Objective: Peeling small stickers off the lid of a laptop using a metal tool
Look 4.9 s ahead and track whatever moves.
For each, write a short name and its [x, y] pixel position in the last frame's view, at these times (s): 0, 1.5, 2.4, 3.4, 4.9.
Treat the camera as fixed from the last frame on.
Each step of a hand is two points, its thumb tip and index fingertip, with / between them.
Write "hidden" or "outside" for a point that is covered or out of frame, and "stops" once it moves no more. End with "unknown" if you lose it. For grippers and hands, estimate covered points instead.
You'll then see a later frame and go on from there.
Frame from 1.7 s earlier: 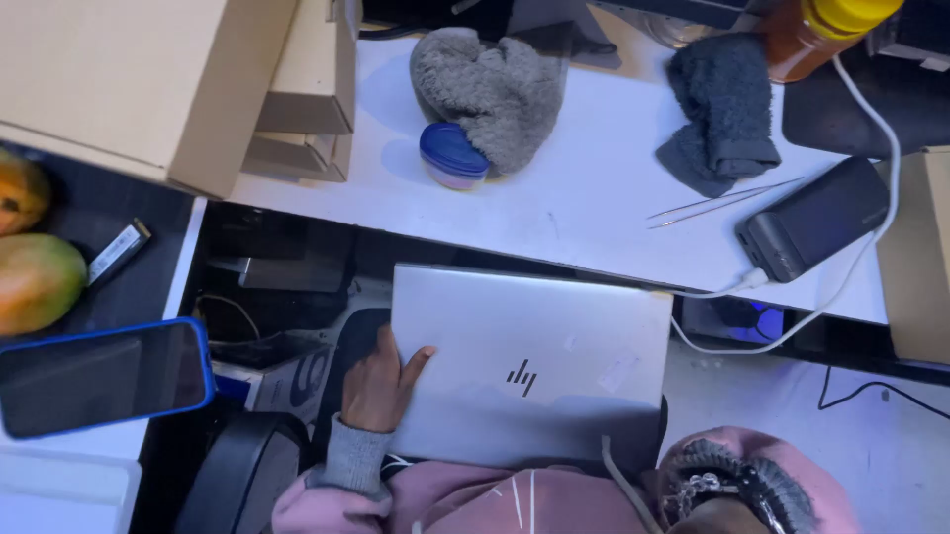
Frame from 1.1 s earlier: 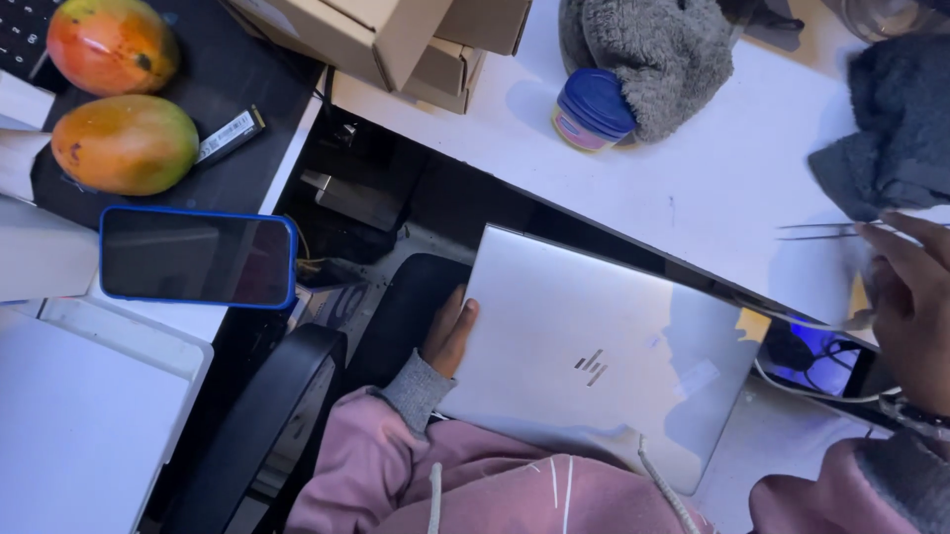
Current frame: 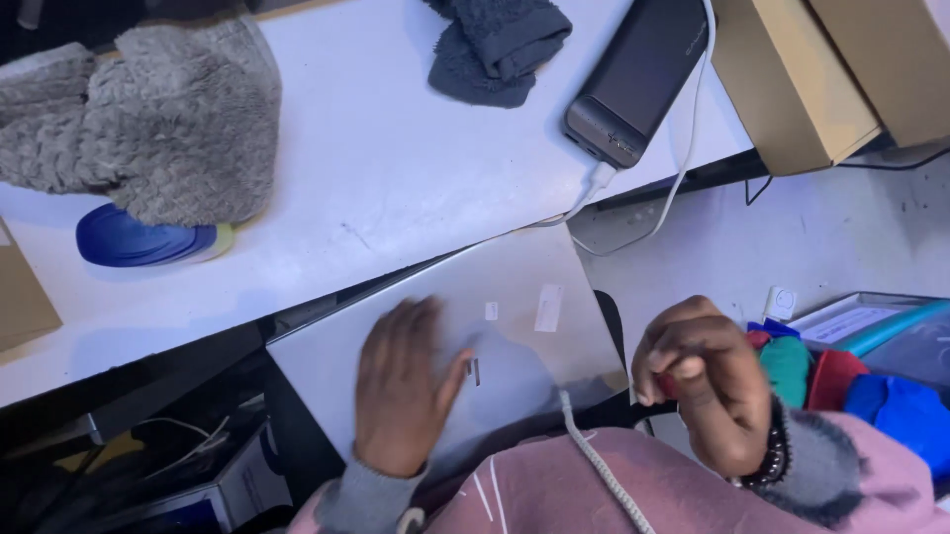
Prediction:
silver HP laptop: [463, 363] [433, 343] [421, 338] stops
metal tweezers: [653, 383] [596, 348] [579, 369] [590, 356] [576, 357]
left hand: [470, 353]/[435, 305] [535, 295]/[529, 262] [510, 315]/[506, 296] [522, 322]/[511, 311] [530, 325]/[519, 311]
right hand: [688, 358]/[663, 363] [603, 324]/[583, 339] [563, 353]/[561, 340] [572, 338]/[570, 316] [570, 353]/[566, 332]

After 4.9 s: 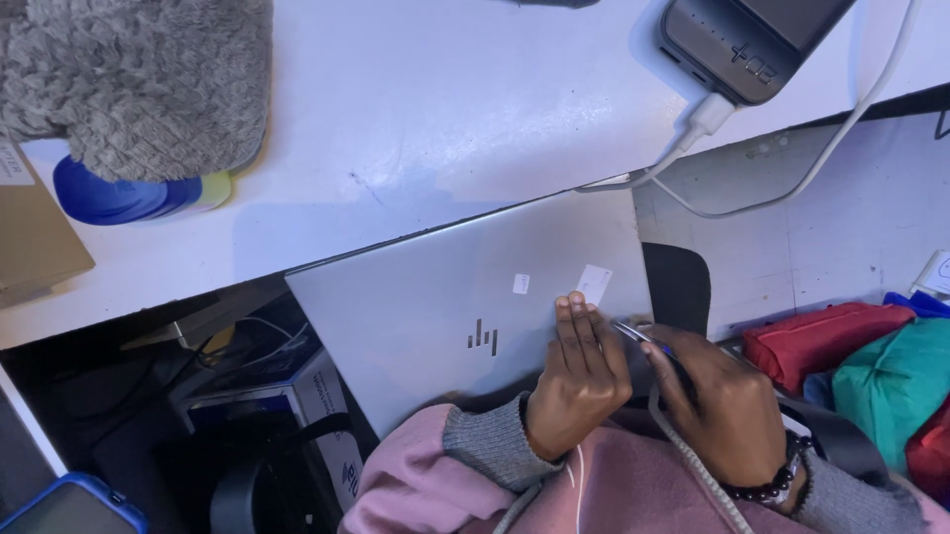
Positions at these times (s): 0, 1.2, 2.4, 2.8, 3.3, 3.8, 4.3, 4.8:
metal tweezers: [656, 346] [660, 353] [670, 350] stops
left hand: [604, 328]/[590, 307] [607, 343]/[599, 303] [608, 348]/[596, 308] [605, 345]/[594, 305] [598, 357]/[595, 319] [599, 344]/[592, 307] [596, 318]/[590, 311] [604, 319]/[590, 312]

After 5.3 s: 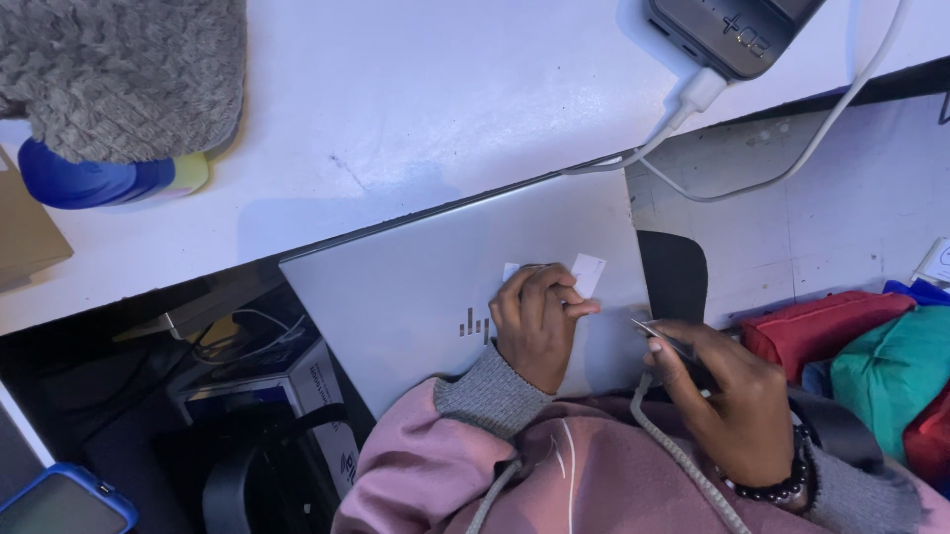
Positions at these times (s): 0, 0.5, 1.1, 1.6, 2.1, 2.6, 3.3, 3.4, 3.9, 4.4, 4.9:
metal tweezers: [669, 344] [671, 345] [648, 344] [646, 345] stops
left hand: [594, 298]/[567, 304] [537, 312]/[540, 300] [529, 292]/[506, 304] [405, 263]/[401, 263] [240, 300]/[233, 269] [503, 278]/[498, 279] [513, 285]/[516, 272] [514, 281]/[517, 272] [513, 282]/[516, 273] [518, 280]/[510, 276] [508, 276]/[512, 269]
right hand: [658, 350]/[654, 332] [658, 352]/[658, 331] [644, 354]/[623, 326] [639, 359]/[623, 328] [636, 364]/[623, 331] stops

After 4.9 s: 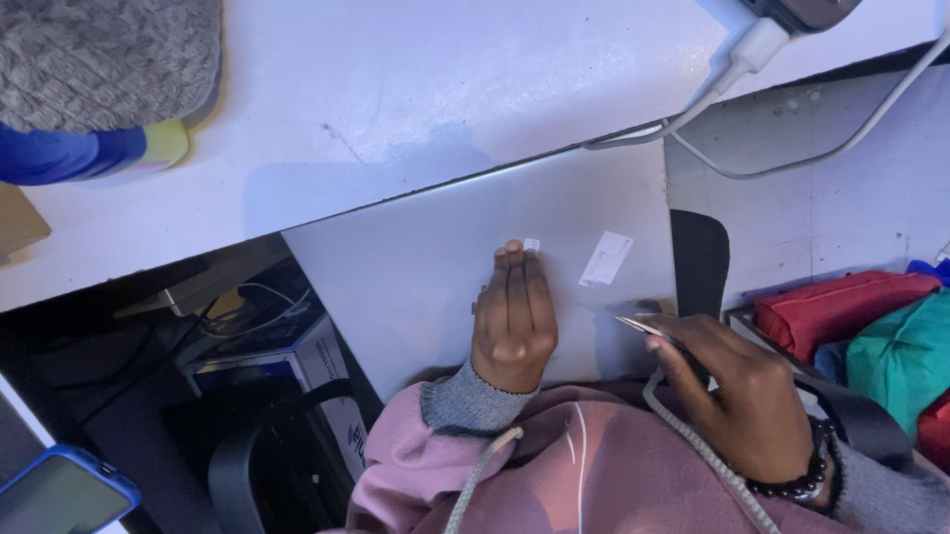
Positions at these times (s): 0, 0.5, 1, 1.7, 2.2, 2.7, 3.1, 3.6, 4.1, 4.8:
small square white sticker: [531, 246] [531, 246] [531, 246] [531, 246] [531, 246] [534, 250] [534, 250] [534, 249] [531, 247] [478, 249]
left hand: [522, 259]/[526, 251] [521, 257]/[520, 253] [522, 251]/[527, 247] [531, 272]/[529, 259] [520, 252]/[508, 254] [530, 256]/[526, 260] [524, 244]/[518, 255] [529, 252]/[518, 243] [538, 245]/[521, 246] [466, 256]/[467, 255]

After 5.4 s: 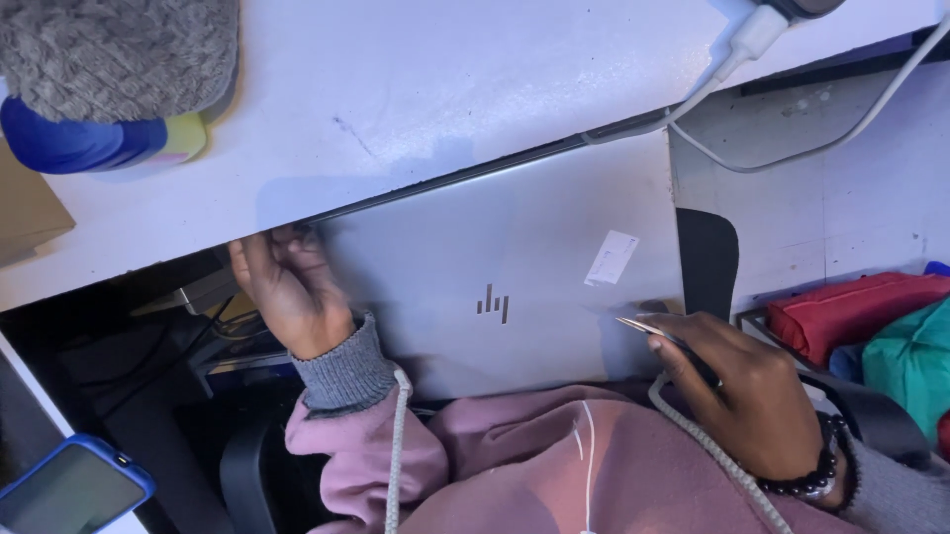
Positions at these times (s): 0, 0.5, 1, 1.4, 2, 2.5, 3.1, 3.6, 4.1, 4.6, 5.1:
metal tweezers: [665, 337] [665, 338] [665, 338] [666, 339] [699, 305] [733, 233] [795, 204] [818, 202] [815, 204] [812, 193] [808, 189]
left hand: [256, 221]/[239, 216] [237, 227]/[245, 207] [219, 283]/[231, 238] [239, 288]/[243, 239] [457, 278]/[478, 254] [644, 160]/[623, 139] [640, 162]/[609, 167] [640, 161]/[603, 178] [641, 159]/[604, 176] [644, 160]/[606, 184] [646, 159]/[609, 170]
right hand: [660, 353]/[644, 322] [661, 357]/[646, 325] [661, 355]/[649, 324] [661, 357]/[646, 323] [699, 317]/[677, 285] [722, 236]/[704, 209] [706, 217]/[688, 183] [718, 210]/[708, 193] [749, 214]/[715, 225] [731, 213]/[713, 221] [736, 219]/[708, 220]

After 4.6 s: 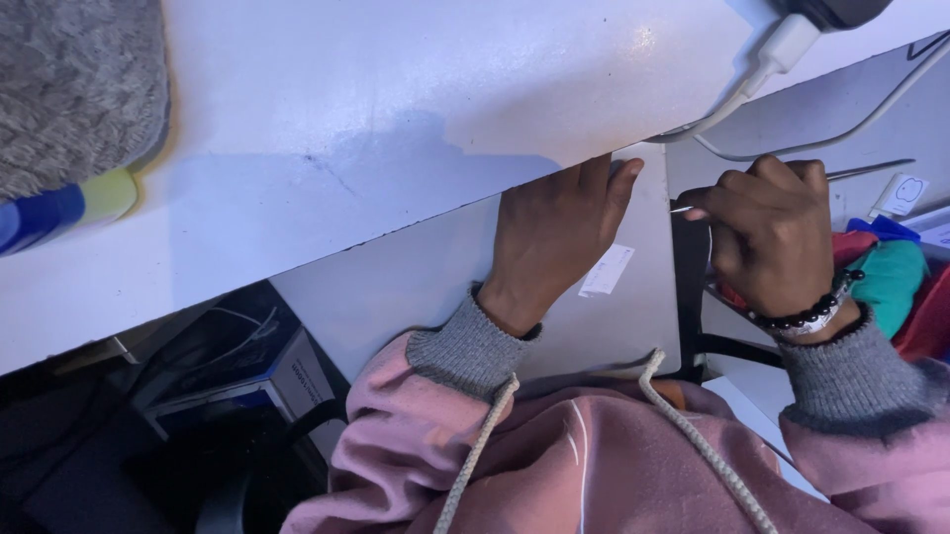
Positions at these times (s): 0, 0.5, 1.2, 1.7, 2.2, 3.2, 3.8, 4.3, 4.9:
metal tweezers: [791, 184] [788, 180] [775, 197] [789, 184] [781, 182] [792, 184] [801, 181] [798, 189] [790, 191]
left hand: [638, 164]/[597, 190] [641, 164]/[600, 176] [635, 160]/[598, 171] [638, 163]/[606, 153] [637, 161]/[600, 175] stops
right hand: [712, 206]/[696, 215] [718, 212]/[691, 214] [713, 224]/[684, 217] [684, 207]/[687, 218] [684, 205]/[686, 218] [687, 205]/[686, 214] [685, 207]/[688, 213] [683, 200]/[684, 211] [684, 208]/[686, 221]

